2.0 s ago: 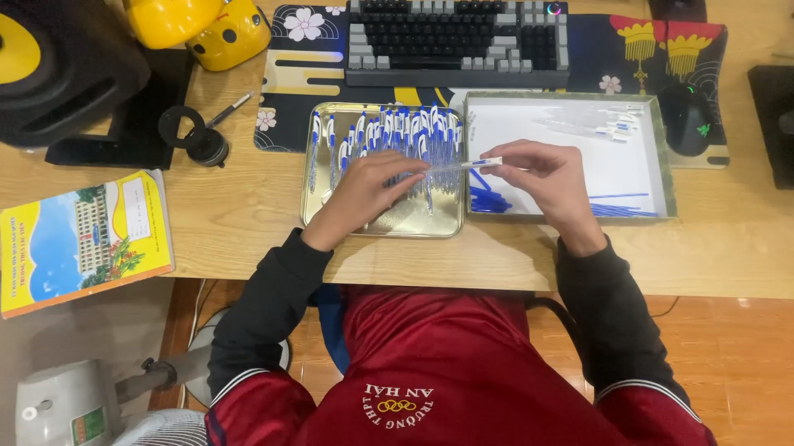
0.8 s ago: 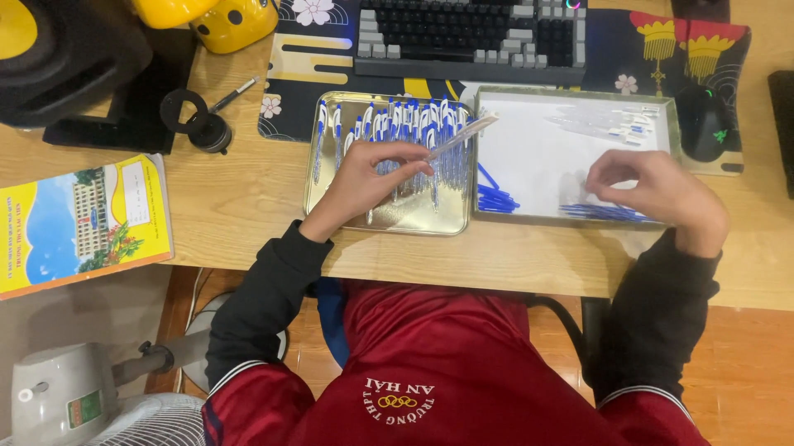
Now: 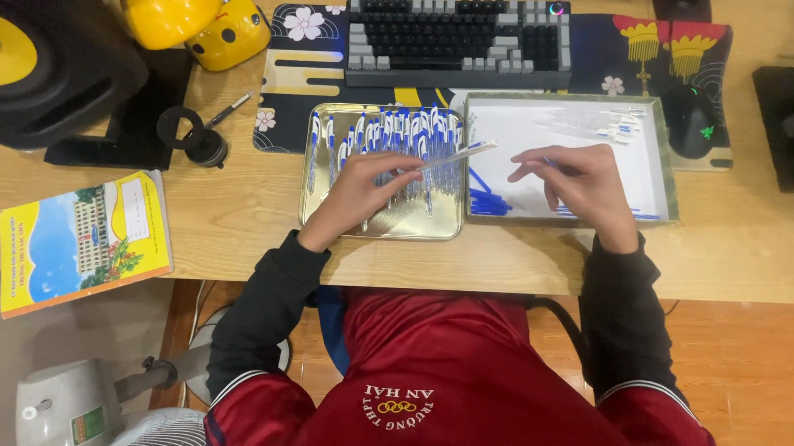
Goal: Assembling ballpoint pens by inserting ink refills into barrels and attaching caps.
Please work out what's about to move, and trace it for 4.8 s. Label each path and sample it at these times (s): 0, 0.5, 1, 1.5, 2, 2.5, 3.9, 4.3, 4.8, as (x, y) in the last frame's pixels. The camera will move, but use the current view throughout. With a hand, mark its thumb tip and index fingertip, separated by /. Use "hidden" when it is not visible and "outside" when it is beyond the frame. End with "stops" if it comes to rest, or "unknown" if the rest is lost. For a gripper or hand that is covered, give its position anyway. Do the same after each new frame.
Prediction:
thin blue ink refill: (558, 171) (516, 166) (487, 170) hidden hidden hidden hidden hidden hidden
blue pen plunger cap: hidden hidden hidden hidden hidden (485, 184) (510, 141) (509, 145) (491, 159)
right hand: (528, 163)/(518, 162) (520, 161)/(507, 150) (511, 169)/(499, 158) (474, 184)/(462, 160) (503, 177)/(501, 171) (489, 188)/(490, 176) (519, 144)/(519, 135) (516, 150)/(516, 142) (503, 160)/(497, 155)

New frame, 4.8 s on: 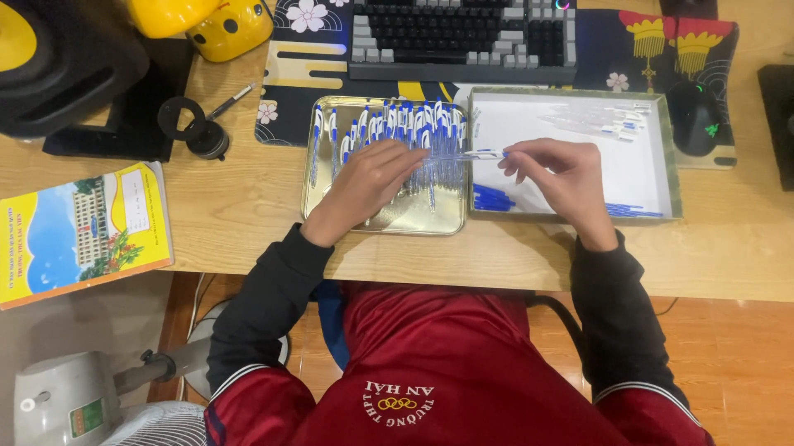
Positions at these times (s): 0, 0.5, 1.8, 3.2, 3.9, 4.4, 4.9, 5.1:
clear pen barrel with white clip: (453, 156) (460, 170) (471, 182) hidden hidden hidden hidden hidden
blue pen plunger cap: (496, 155) (500, 175) (513, 187) hidden hidden hidden hidden hidden
clear pen barrel with white clip: hidden hidden hidden hidden hidden (578, 141) (551, 149) (539, 164)
left hand: (418, 167)/(430, 157) (424, 173)/(436, 161) (428, 184)/(444, 170) (405, 163)/(410, 144) (395, 154)/(401, 159) (383, 151)/(381, 147) (388, 149)/(391, 139) (406, 157)/(420, 146)
right hand: (508, 156)/(502, 151) (509, 169)/(484, 166) (483, 193)/(476, 175) (507, 154)/(504, 147) (568, 135)/(563, 125) (584, 148)/(585, 136) (547, 151)/(549, 144) (519, 162)/(513, 154)

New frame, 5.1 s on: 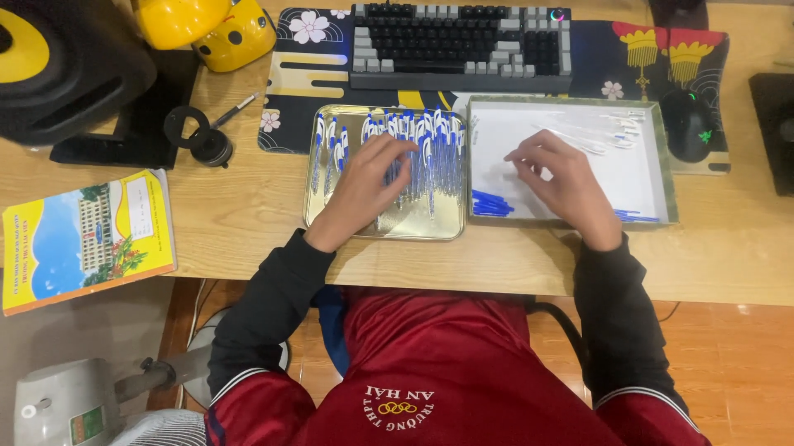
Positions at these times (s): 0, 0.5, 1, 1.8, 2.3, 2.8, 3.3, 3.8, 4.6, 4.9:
clear pen barrel with white clip: (536, 170) (521, 192) (524, 204) (448, 131) (451, 131) (452, 133) (453, 133) (452, 135) (460, 154) (467, 164)
small metal pen spring: hidden hidden hidden hidden hidden hidden hidden (486, 169) (517, 154) (512, 156)
left hand: (406, 163)/(419, 153) (416, 173)/(427, 163) (414, 171)/(426, 163) (409, 159)/(418, 145) (412, 156)/(420, 144) (412, 157)/(420, 145) (413, 158)/(423, 147) (412, 158)/(423, 148) (422, 168)/(432, 159) (425, 175)/(435, 166)
right hand: (516, 167)/(510, 159) (511, 199)/(509, 192) (524, 206)/(525, 195) (506, 154)/(502, 129) (490, 181)/(479, 145) (494, 176)/(481, 142) (500, 171)/(481, 144) (495, 174)/(490, 165) (521, 141)/(520, 138) (516, 144)/(513, 142)

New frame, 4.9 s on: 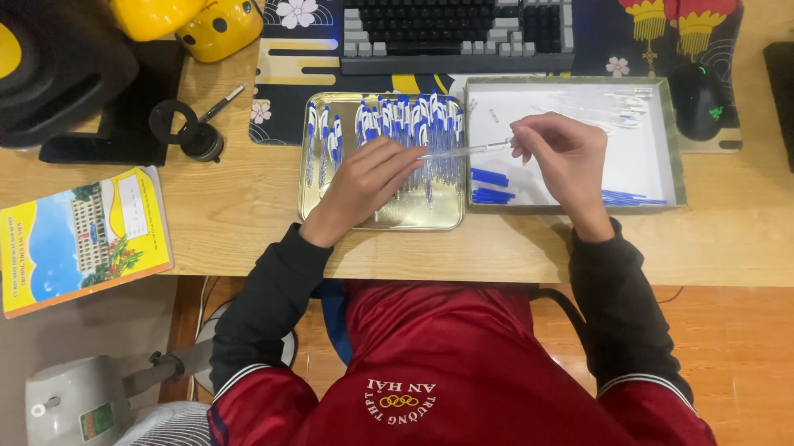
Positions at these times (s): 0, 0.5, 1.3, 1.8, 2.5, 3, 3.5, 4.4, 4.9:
clear pen barrel with white clip: (464, 151) (459, 145) (461, 148) (453, 158) (449, 150) (449, 146) (449, 143) (457, 159) (446, 147)
thin blue ink refill: hidden hidden hidden hidden (588, 189) (589, 191) (557, 137) (479, 158) hidden
right hand: (515, 128)/(512, 126) (508, 130)/(507, 127) (512, 127)/(510, 124) (498, 147)/(497, 141) (581, 202)/(583, 182) (587, 192)/(584, 198) (552, 142)/(550, 135) (509, 155)/(503, 147) (499, 174)/(499, 162)

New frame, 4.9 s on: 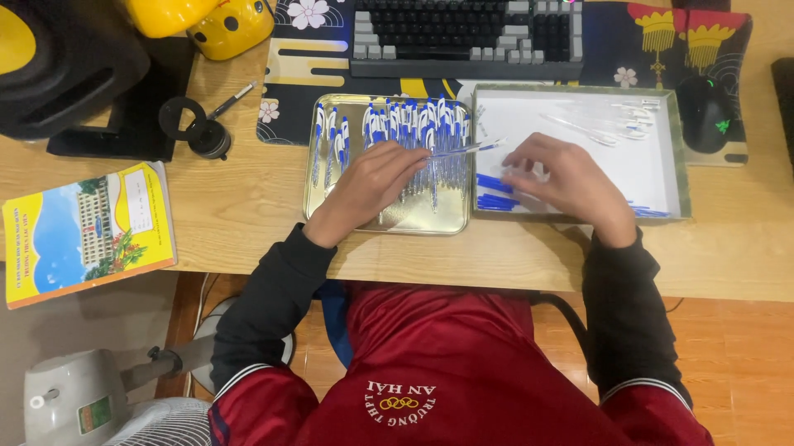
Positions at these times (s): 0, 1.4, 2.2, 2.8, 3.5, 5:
clear pen barrel with white clip: (454, 151) (458, 148) (459, 160) (463, 177) (473, 174) hidden
blue pen plunger cap: (496, 182) (524, 138) (503, 161) (501, 186) (510, 177) hidden
left hand: (422, 167)/(434, 157) (417, 163)/(431, 152) (422, 165)/(432, 156) (422, 173)/(436, 164) (426, 179)/(443, 167) (403, 146)/(397, 168)
right hand: (505, 180)/(506, 168) (530, 139)/(533, 132) (506, 168)/(501, 163) (507, 189)/(495, 177) (484, 185)/(478, 165) (582, 141)/(584, 122)

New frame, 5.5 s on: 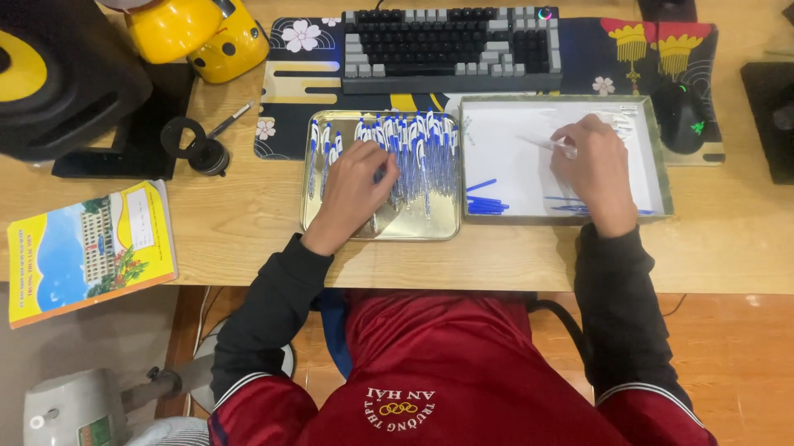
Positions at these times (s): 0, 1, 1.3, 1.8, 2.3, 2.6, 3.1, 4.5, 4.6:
clear pen barrel with white clip: (551, 145) (440, 175) (433, 146) (442, 143) (447, 145) (439, 149) (432, 150) (429, 163) (429, 164)
left hand: (394, 158)/(392, 176) (419, 186)/(428, 172) (406, 165)/(411, 154) (410, 163)/(413, 156) (413, 165)/(416, 156) (409, 165)/(414, 158) (404, 165)/(411, 156) (403, 170)/(410, 160) (402, 172)/(409, 161)
right hand: (557, 148)/(554, 138) (460, 186)/(447, 176) (486, 168)/(476, 141) (477, 187)/(474, 158) (479, 184)/(475, 156) (479, 173)/(473, 155) (487, 166)/(484, 162) (476, 165)/(467, 154) (473, 167)/(467, 155)

